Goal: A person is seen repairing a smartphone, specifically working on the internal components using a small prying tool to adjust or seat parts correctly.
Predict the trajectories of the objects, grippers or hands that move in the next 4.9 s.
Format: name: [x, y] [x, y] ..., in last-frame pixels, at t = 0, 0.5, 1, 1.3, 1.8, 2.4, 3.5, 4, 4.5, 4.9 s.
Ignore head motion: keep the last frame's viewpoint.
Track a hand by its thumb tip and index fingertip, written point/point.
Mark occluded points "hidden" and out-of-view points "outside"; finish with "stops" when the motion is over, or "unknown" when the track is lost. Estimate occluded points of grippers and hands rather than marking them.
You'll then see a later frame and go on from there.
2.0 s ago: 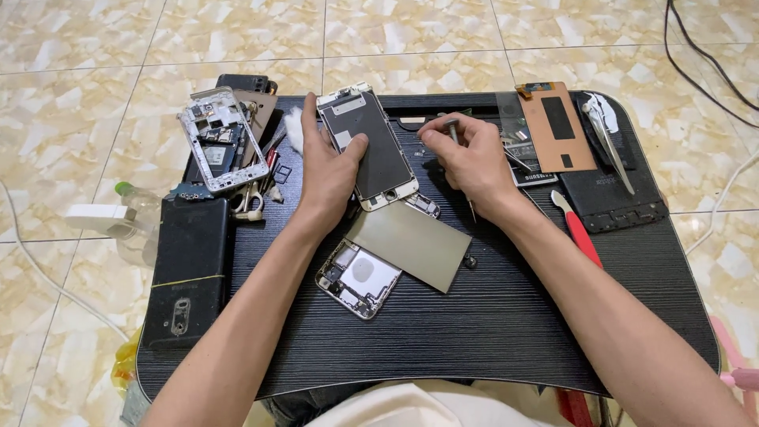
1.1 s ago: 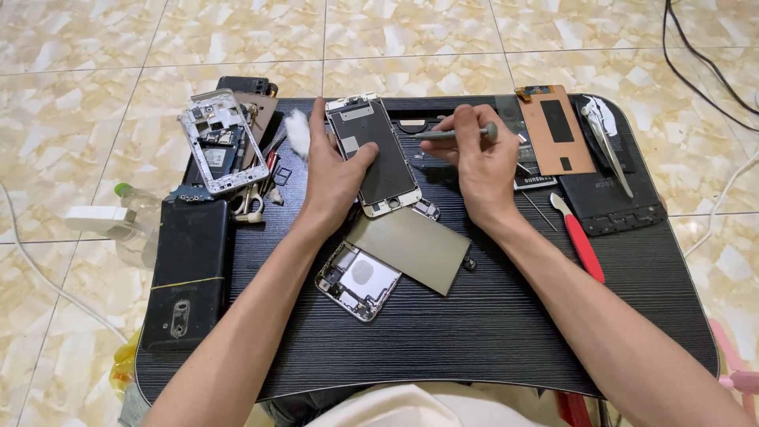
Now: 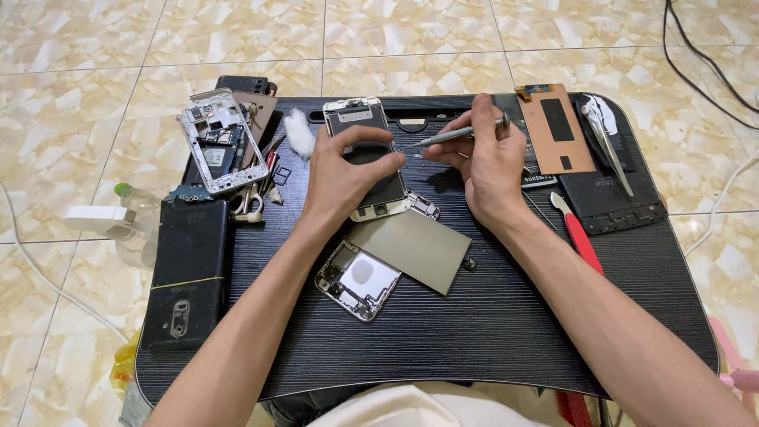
white-framed phone screen assembly: [366, 159] [350, 157] [351, 161] [349, 161] [351, 159] [353, 158] [343, 151] [344, 157] [347, 160] [351, 162]
silver precision screwdriver: [458, 133] [456, 137] [447, 142] [446, 144] [444, 145] [450, 145] [447, 131] [435, 131] [434, 131] [443, 124]
left hand: [407, 163]/[391, 137] [395, 160]/[353, 124] [396, 170]/[351, 134] [390, 173]/[348, 138] [393, 167]/[351, 134] [395, 168]/[353, 133] [356, 130]/[308, 117] [335, 141]/[287, 100] [355, 146]/[356, 132] [382, 151]/[372, 141]
right hand: [486, 97]/[457, 126] [457, 103]/[452, 130] [451, 109]/[447, 133] [446, 111]/[445, 138] [441, 113]/[441, 139] [451, 109]/[448, 138] [429, 138]/[465, 114] [429, 138]/[455, 115] [429, 138]/[456, 118] [439, 124]/[470, 112]

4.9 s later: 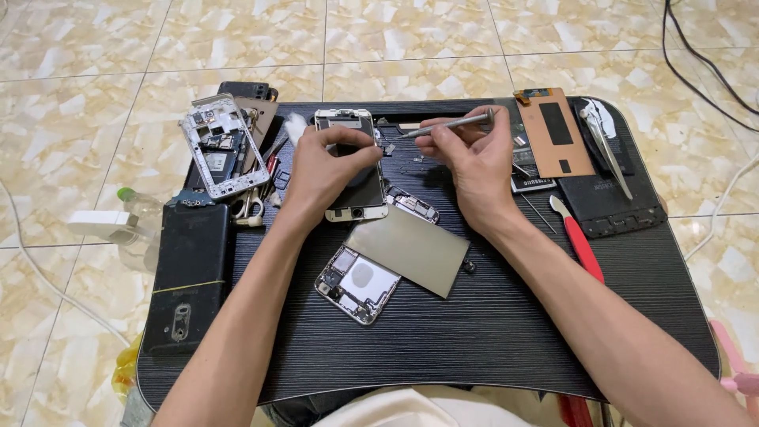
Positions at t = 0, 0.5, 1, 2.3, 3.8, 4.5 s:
white-framed phone screen assembly: [351, 165] [354, 165] [356, 167] [359, 169] [361, 168] [366, 171]
right hand: [439, 127]/[470, 115] [429, 135]/[460, 123] [426, 137]/[459, 123] [431, 135]/[461, 124] [429, 137]/[460, 121] [433, 129]/[469, 96]

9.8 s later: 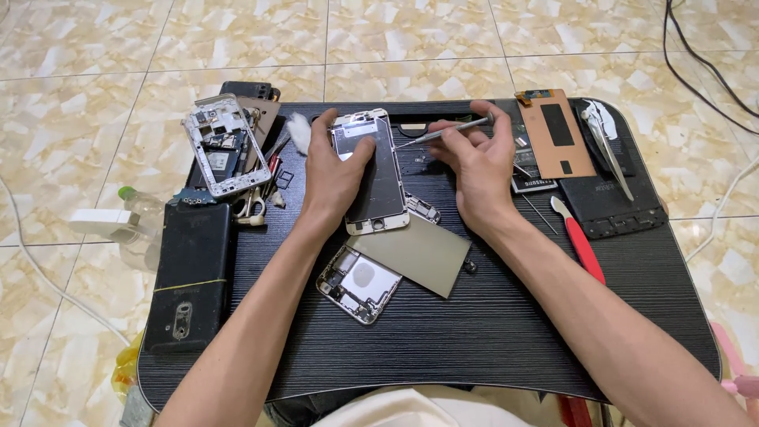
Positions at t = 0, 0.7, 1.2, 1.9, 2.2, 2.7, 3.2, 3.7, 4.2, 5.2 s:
silver precision screwdriver: [444, 133] [444, 135] [445, 133] [444, 134] [443, 131] [443, 132] [473, 135] [477, 137] [477, 137] [450, 133]
left hand: [374, 138]/[332, 109] [373, 142]/[332, 110] [373, 139]/[331, 110] [371, 140]/[331, 110] [369, 140]/[329, 111] [372, 142]/[330, 112] [371, 138]/[330, 111] [368, 144]/[369, 128] [374, 145]/[378, 134] [395, 155]/[391, 144]
right hand: [446, 131]/[476, 104] [453, 122]/[478, 105] [448, 124]/[478, 105] [445, 130]/[474, 108] [443, 133]/[474, 103] [443, 133]/[473, 105] [477, 125]/[513, 93] [475, 131]/[503, 96] [476, 130]/[507, 97] [450, 124]/[482, 98]

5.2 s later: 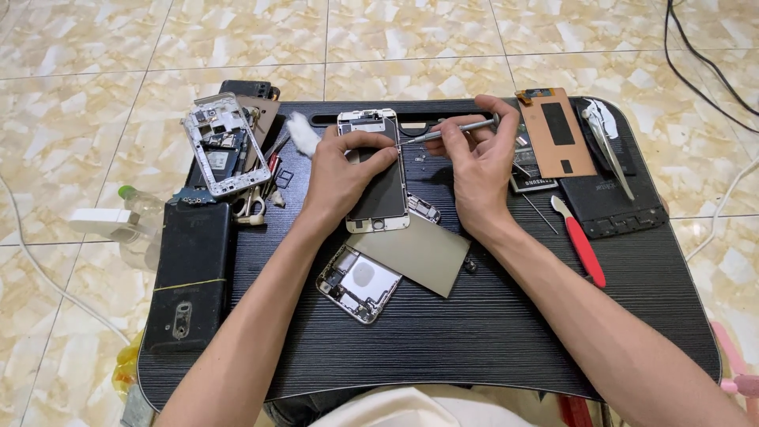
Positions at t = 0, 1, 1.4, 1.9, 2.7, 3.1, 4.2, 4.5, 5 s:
left hand: [394, 154]/[390, 143] [393, 157]/[390, 147] [396, 157]/[390, 145] [392, 154]/[390, 143] [381, 138]/[350, 104] [375, 133]/[345, 109] [383, 138]/[350, 112] [385, 139]/[349, 112] [389, 142]/[353, 112]
right hand: [449, 123]/[481, 97] [446, 127]/[480, 97] [442, 134]/[479, 95] [446, 134]/[483, 97] [460, 127]/[496, 101] stops

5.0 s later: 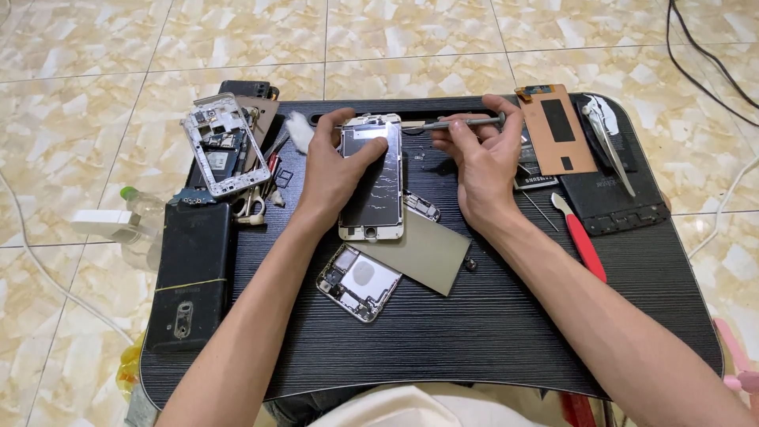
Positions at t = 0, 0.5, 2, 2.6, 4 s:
white-framed phone screen assembly: [371, 176] [365, 167] [361, 164] stops
silver precision screwdriver: [454, 123] [447, 130] [441, 139] [441, 140] [434, 138]
left hand: [388, 140]/[351, 111] [367, 130]/[331, 110] [361, 120]/[332, 111] [363, 120]/[333, 111] [354, 125]/[317, 109]
right hand: [458, 123]/[492, 98] [455, 127]/[483, 99] [446, 133]/[465, 101] [444, 133]/[466, 100] [444, 128]/[473, 102]

